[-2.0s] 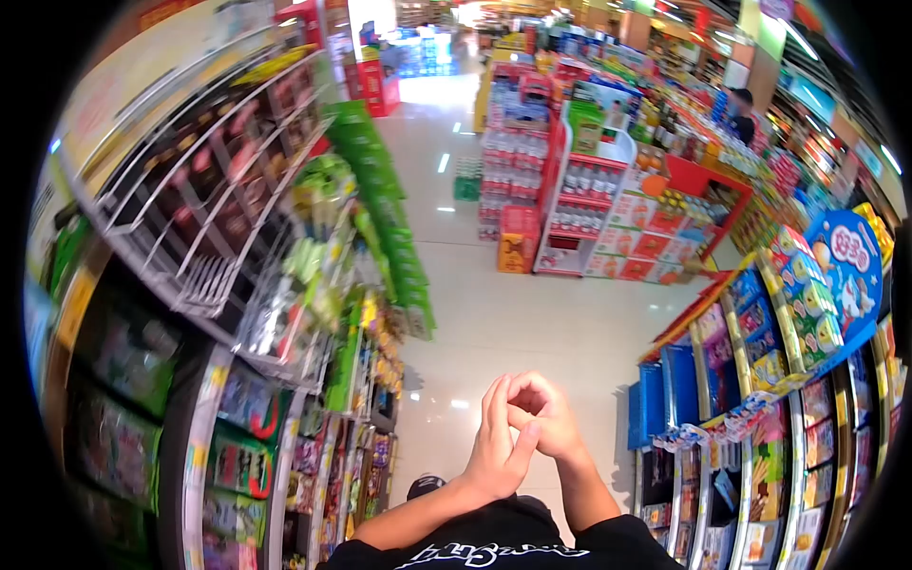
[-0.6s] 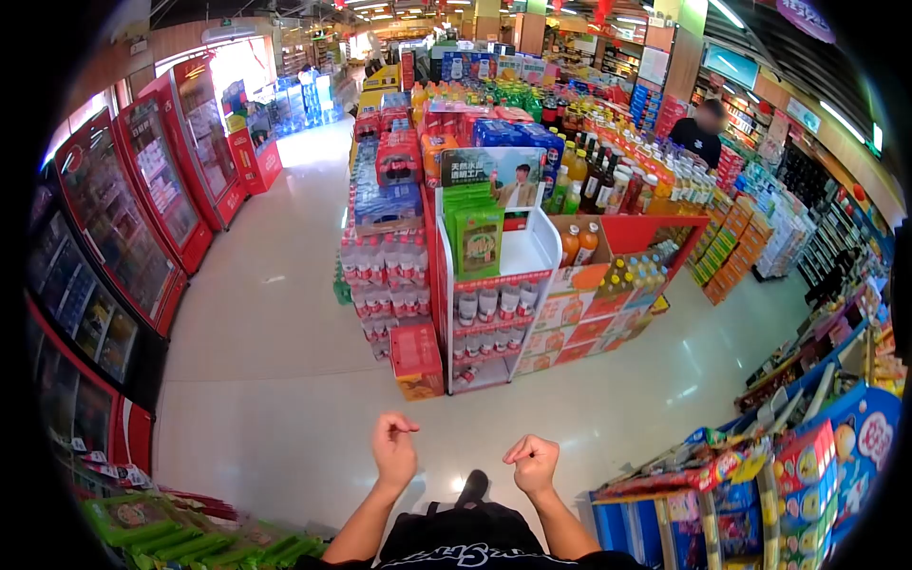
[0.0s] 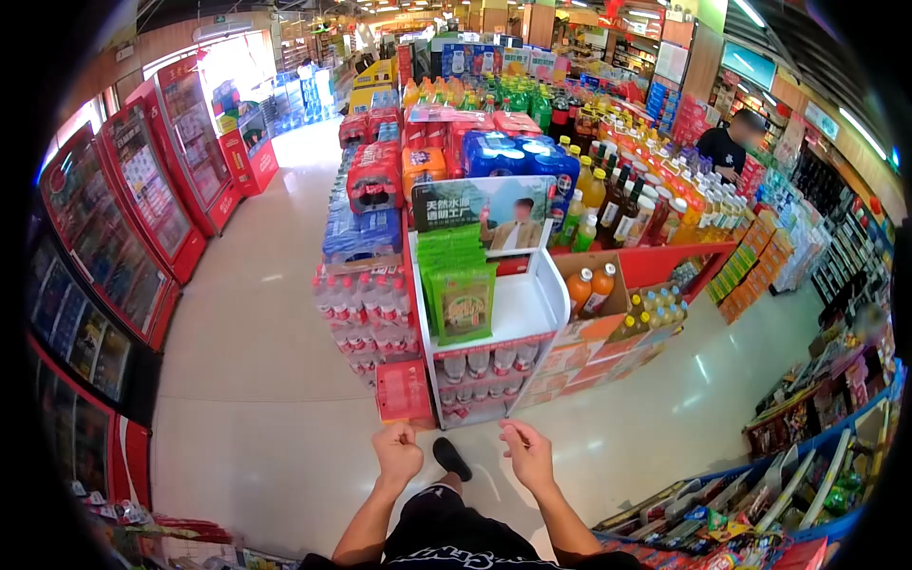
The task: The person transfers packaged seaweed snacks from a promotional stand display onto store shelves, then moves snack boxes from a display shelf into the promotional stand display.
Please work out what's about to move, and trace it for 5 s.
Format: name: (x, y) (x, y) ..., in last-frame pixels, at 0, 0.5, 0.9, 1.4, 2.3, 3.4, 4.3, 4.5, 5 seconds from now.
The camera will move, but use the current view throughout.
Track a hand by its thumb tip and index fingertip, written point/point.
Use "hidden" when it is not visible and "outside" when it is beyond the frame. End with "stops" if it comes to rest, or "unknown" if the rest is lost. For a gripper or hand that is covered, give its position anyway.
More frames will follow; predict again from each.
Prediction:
green seaweed snack pack: (465, 306) (465, 306) (464, 304) (469, 305) outside hidden hidden hidden hidden
left hand: (405, 442)/(409, 443) (434, 307)/(432, 306) (419, 310)/(418, 300) (427, 308)/(416, 302) outside unknown
right hand: (509, 430)/(501, 427) (509, 332)/(501, 328) (487, 306)/(494, 304) (496, 301)/(500, 299) outside unknown

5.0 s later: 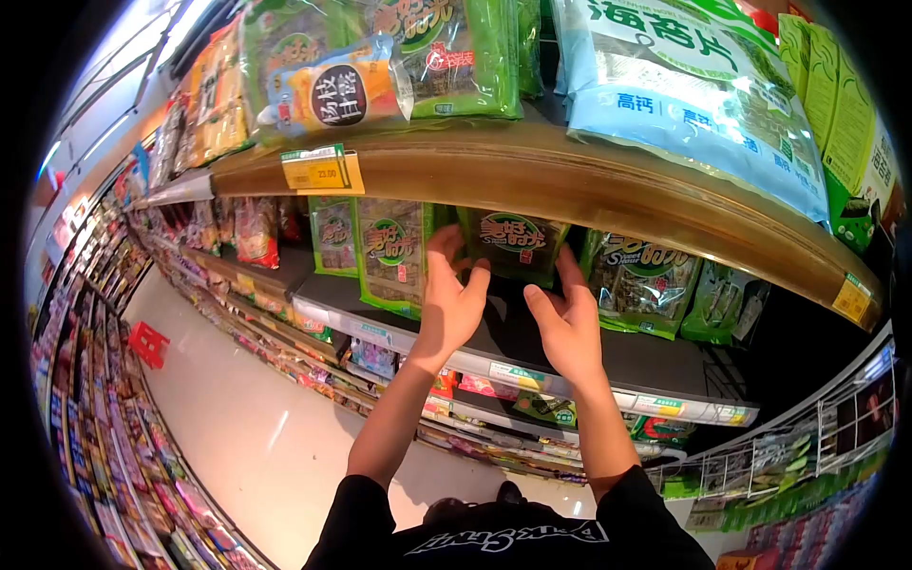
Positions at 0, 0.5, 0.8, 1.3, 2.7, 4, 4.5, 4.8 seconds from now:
left hand: (482, 263)/(452, 221) (496, 281)/(481, 232) (469, 386)/(488, 317) outside/(602, 555) unknown
right hand: (530, 287)/(561, 246) (519, 271)/(551, 227) (509, 336)/(535, 304) (587, 568)/(604, 552) unknown

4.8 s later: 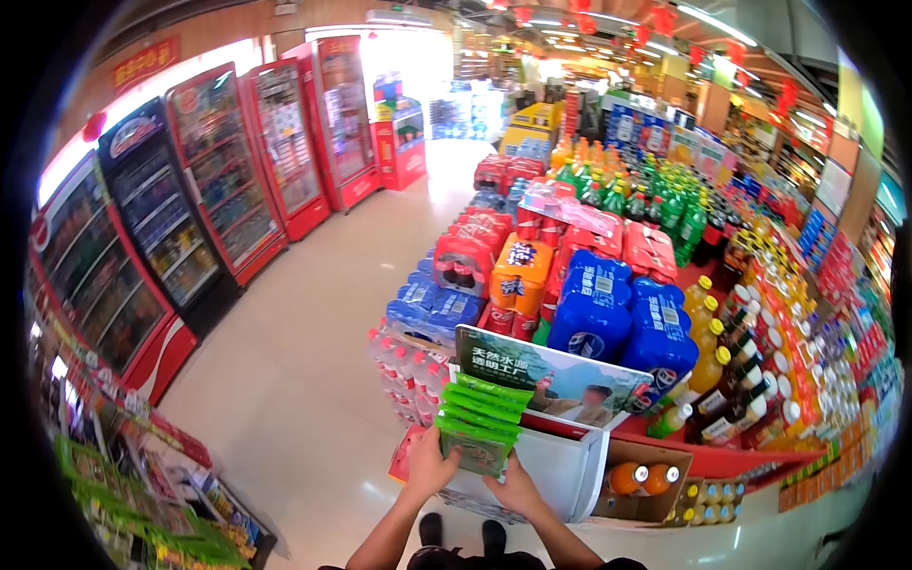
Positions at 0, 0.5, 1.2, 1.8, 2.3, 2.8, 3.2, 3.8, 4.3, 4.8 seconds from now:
pair of green seaweed snack packs: (475, 445) (488, 474) outside hidden hidden hidden hidden hidden hidden hidden
left hand: (457, 451)/(448, 426) (446, 497)/(444, 475) unknown
right hand: (483, 477)/(510, 445) (506, 490)/(515, 476) outside unknown

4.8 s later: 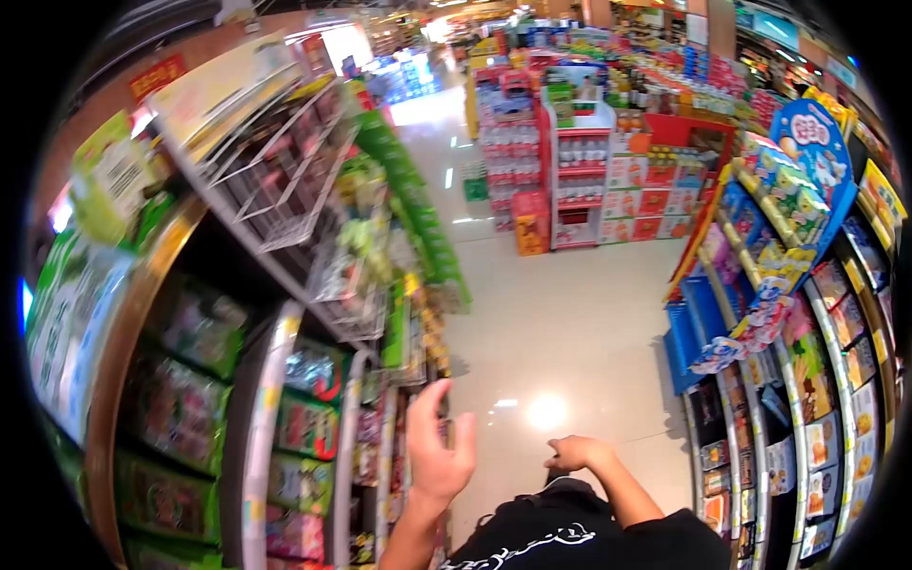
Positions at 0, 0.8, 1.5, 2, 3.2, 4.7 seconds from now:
left hand: (467, 415)/(443, 382) (600, 334)/(591, 323) (586, 220)/(578, 220) (582, 180)/(574, 178) (555, 104)/(543, 99) (558, 117)/(545, 113)
right hand: (546, 466)/(553, 446) (628, 324)/(635, 319) (596, 223)/(602, 228) (595, 167)/(599, 169) (567, 104)/(576, 102) (557, 110)/(551, 107)

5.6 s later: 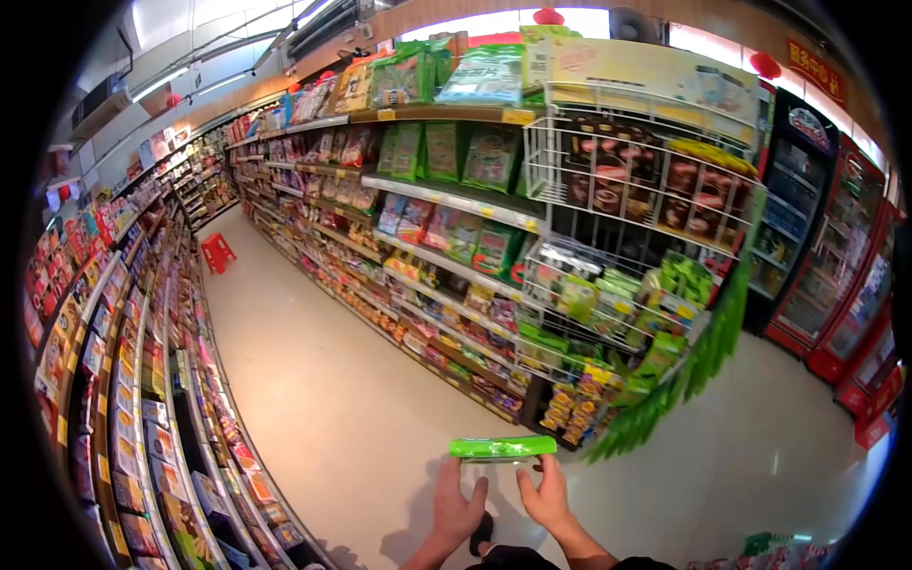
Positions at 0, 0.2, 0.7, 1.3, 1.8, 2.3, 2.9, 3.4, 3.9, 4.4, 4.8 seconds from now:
green seaweed snack pack: (502, 449) (459, 387) (377, 295) (372, 200) (425, 161) (436, 152) stops
left hand: (483, 480)/(462, 454) (444, 421)/(428, 396) (365, 317)/(359, 299) (358, 214)/(350, 201) (407, 171)/(405, 160) (427, 161)/(424, 147) (428, 156)/(423, 142) (386, 317)/(411, 324) (399, 414)/(420, 432) (538, 532)/(564, 537) outside
right hand: (519, 472)/(533, 452) (482, 407)/(492, 385) (394, 302)/(402, 284) (378, 210)/(392, 196) (433, 173)/(442, 167) (439, 164)/(453, 155) (432, 153)/(449, 160) (389, 380)/(397, 399) (394, 426)/(402, 450) (491, 537)/(488, 562) outside

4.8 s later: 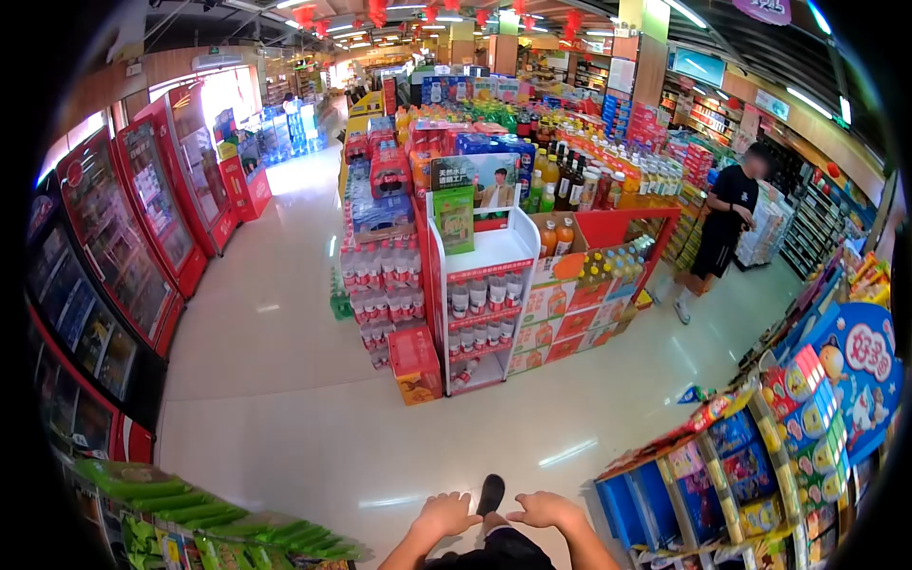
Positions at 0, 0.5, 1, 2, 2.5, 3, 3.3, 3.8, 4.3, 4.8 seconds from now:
pair of green seaweed snack packs: (455, 221) (455, 221) (455, 221) (455, 218) (467, 205) (410, 332) (409, 497) outside hidden hidden
left hand: (482, 518)/(464, 499) (497, 403)/(479, 386) (448, 282)/(438, 275) (449, 216)/(437, 210) (460, 209)/(451, 205) (419, 364)/(388, 356) (451, 534)/(433, 548) outside unknown
right hand: (506, 516)/(521, 504) (502, 367)/(500, 358) (481, 288)/(481, 283) (466, 225)/(467, 208) (484, 202)/(476, 193) (426, 312)/(422, 311) (409, 461)/(404, 457) outside unknown

